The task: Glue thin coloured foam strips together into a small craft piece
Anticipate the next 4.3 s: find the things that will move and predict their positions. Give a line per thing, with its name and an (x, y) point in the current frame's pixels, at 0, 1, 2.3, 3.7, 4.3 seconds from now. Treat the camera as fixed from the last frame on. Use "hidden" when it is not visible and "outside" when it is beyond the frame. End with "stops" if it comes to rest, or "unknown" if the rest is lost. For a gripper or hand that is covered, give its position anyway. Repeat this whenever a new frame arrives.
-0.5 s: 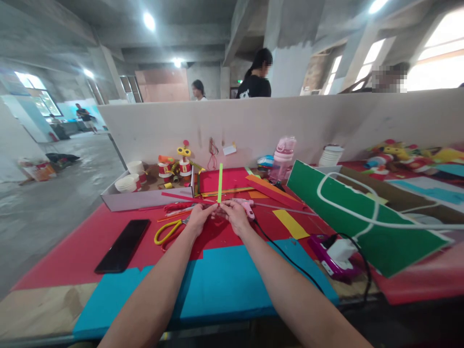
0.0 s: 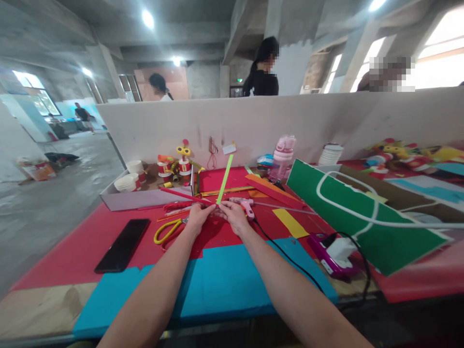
lime green foam strip: (225, 178) (234, 179) (228, 180) (244, 185) (247, 188)
red foam strip: (186, 196) (187, 194) (186, 195) (199, 191) (206, 191)

